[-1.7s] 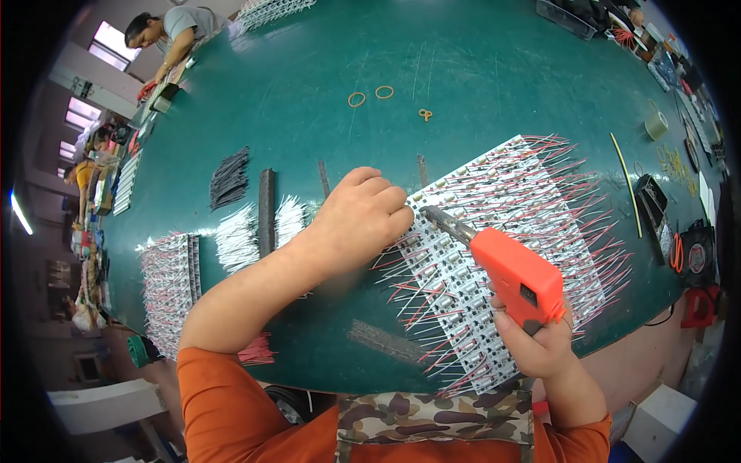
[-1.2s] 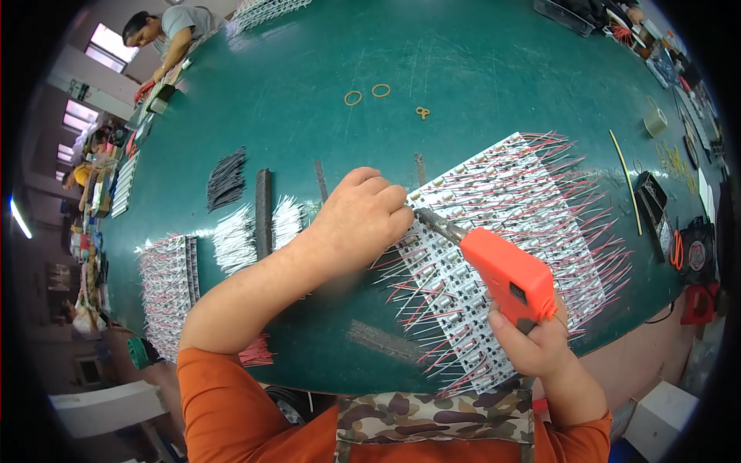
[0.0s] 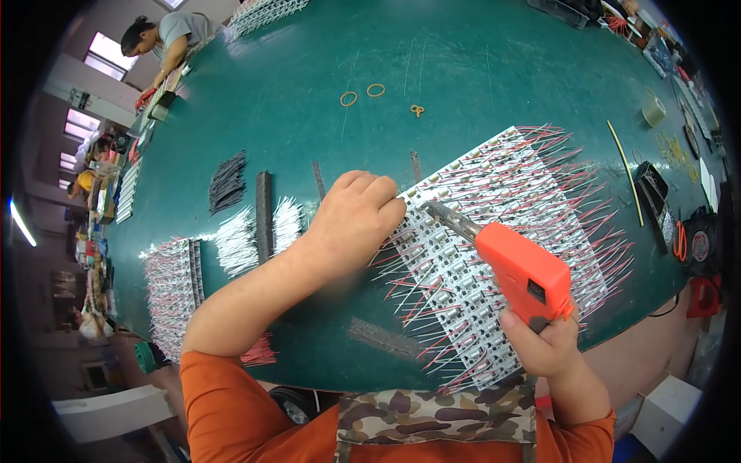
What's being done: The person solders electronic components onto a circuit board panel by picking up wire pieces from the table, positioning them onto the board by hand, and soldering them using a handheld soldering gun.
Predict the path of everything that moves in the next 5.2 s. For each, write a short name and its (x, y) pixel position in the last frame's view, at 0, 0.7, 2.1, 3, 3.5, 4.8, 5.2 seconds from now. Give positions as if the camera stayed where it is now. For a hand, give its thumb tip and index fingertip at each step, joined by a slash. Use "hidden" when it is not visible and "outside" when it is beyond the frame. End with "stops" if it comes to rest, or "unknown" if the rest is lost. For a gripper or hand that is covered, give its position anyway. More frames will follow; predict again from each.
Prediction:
orange soldering gun: (516, 262) (501, 268) (500, 267) (519, 262) (518, 269) (508, 279) (521, 275)
left hand: (388, 219)/(396, 211) (393, 224)/(400, 216) (391, 223)/(399, 215) (391, 223)/(398, 215) (390, 223)/(399, 214) (398, 230)/(403, 226) (397, 229)/(403, 227)

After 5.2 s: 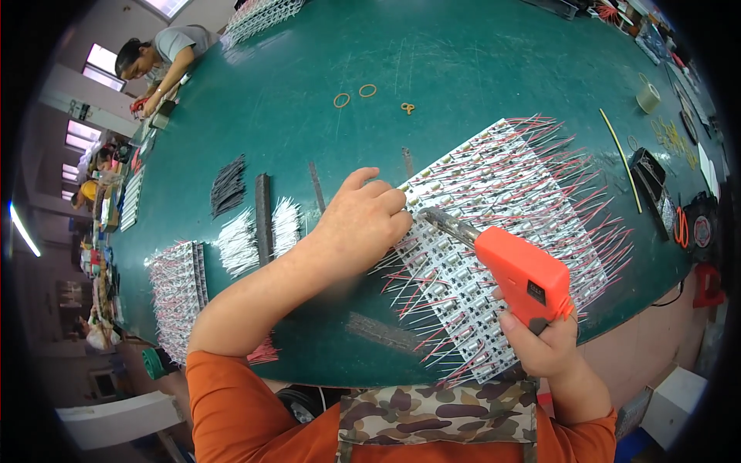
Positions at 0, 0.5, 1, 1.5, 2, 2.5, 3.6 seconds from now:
orange soldering gun: (515, 265) (519, 270) (510, 277) (505, 276) (501, 279) (525, 273) (582, 280)
left hand: (392, 225)/(398, 222) (391, 223)/(400, 218) (394, 227)/(404, 222) (395, 229)/(405, 222) (396, 228)/(405, 222) (395, 228)/(405, 222) (279, 236)/(277, 229)
right hand: (503, 319)/(511, 280) (505, 323)/(512, 284) (500, 328)/(507, 297) (497, 326)/(503, 291) (495, 327)/(501, 289) (511, 326)/(514, 290) (570, 328)/(565, 299)

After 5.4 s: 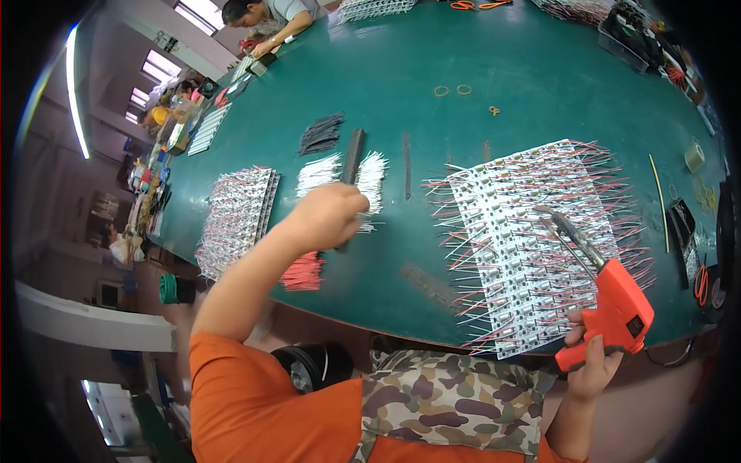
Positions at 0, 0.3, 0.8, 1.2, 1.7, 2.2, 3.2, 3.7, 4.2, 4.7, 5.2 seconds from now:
short white wire pieces: (366, 227) (365, 228) (365, 229) (369, 228) (369, 221) (362, 218) (367, 214) (370, 213) (398, 199) (424, 186) (460, 188)
left hand: (353, 206)/(359, 198) (368, 232)/(387, 222) (353, 238)/(357, 229) (353, 234)/(355, 231) (356, 224)/(361, 219) (359, 210)/(359, 206) (371, 193)/(368, 196) (378, 193)/(376, 199) (372, 186)/(375, 181) (399, 191)/(397, 186) (451, 194)/(454, 188)

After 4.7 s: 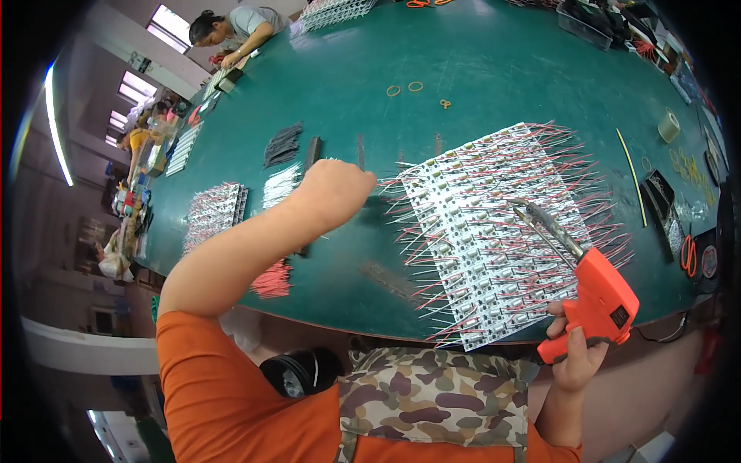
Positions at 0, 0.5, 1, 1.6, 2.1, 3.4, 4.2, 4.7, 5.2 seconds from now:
orange soldering gun: (597, 286) (584, 289) (574, 278) (540, 257) (521, 255) (530, 263) (518, 263) (512, 264) (508, 265)
short white wire pieces: (381, 185) (413, 184) hidden hidden hidden hidden hidden hidden hidden
left hand: (357, 193)/(355, 188) (406, 191)/(408, 184) (420, 210)/(424, 205) (416, 213)/(427, 202) (418, 217)/(430, 206) stops
right hand: (576, 330)/(580, 297) (555, 334)/(565, 301) (547, 326)/(553, 293) (524, 308)/(535, 259) (509, 306)/(514, 264) (516, 313)/(523, 269) (506, 305)/(512, 276) (502, 307)/(516, 265) (500, 309)/(513, 262)

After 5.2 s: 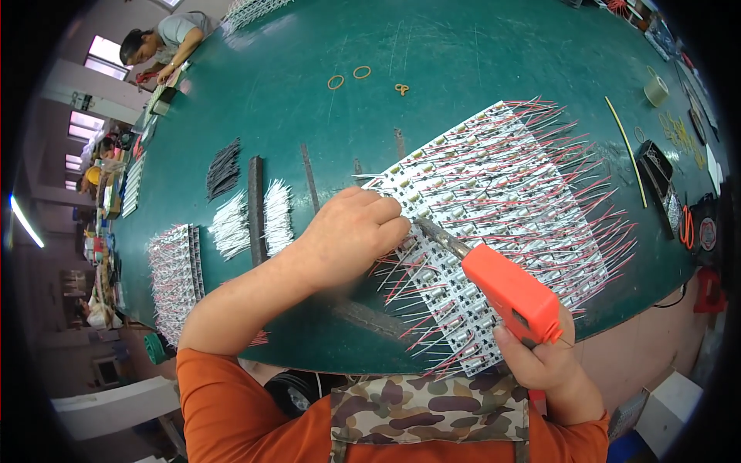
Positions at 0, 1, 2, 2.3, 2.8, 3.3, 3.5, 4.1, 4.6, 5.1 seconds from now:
orange soldering gun: (505, 285) (532, 290) (539, 290) (536, 292) (532, 290) (572, 244) (555, 249) (525, 272) (550, 241) (559, 244)
short white wire pieces: hidden hidden hidden hidden hidden (424, 279) (453, 294) (473, 296) (496, 298) (487, 301)
left hand: (385, 238)/(398, 227) (391, 245)/(404, 233) (387, 230)/(396, 223) (390, 239)/(402, 229) (386, 241)/(402, 228) (446, 256)/(436, 262) (469, 277)/(459, 284) (482, 281)/(475, 287) (495, 301)/(488, 309) (481, 301)/(473, 307)
right hand: (499, 334)/(510, 282) (516, 339)/(526, 311) (525, 339)/(532, 299) (523, 341)/(528, 300) (517, 339)/(528, 305) (566, 307)/(540, 262) (538, 327)/(525, 261) (501, 340)/(523, 275) (502, 305)/(516, 275) (504, 306)/(519, 275)

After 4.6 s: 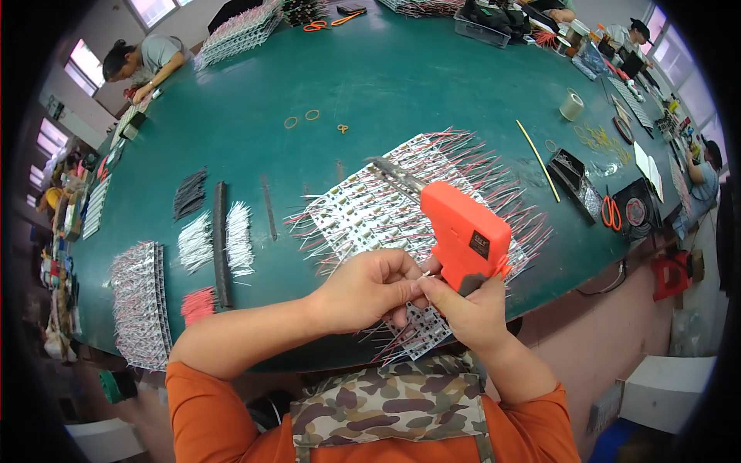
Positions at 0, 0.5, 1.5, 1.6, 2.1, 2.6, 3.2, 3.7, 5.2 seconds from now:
orange soldering gun: (459, 226) (466, 227) (495, 265) (491, 266) (470, 273) (455, 278) (444, 281) (451, 280) (441, 290)
short white wire pieces: (421, 278) (415, 281) (348, 249) (349, 251) (351, 250) (355, 249) stops
left hand: (421, 282)/(417, 290) (410, 283)/(405, 291) (336, 246)/(343, 235) (337, 247)/(346, 236) (339, 249)/(347, 237) (341, 251)/(348, 244) (341, 253)/(349, 245) stops
right hand: (427, 281)/(435, 257) (429, 282)/(437, 257) (481, 312)/(478, 267) (479, 312)/(475, 271) (462, 321)/(457, 280) (449, 322)/(447, 293) (441, 324)/(442, 303) (445, 323)/(445, 297) (442, 334)/(448, 290)

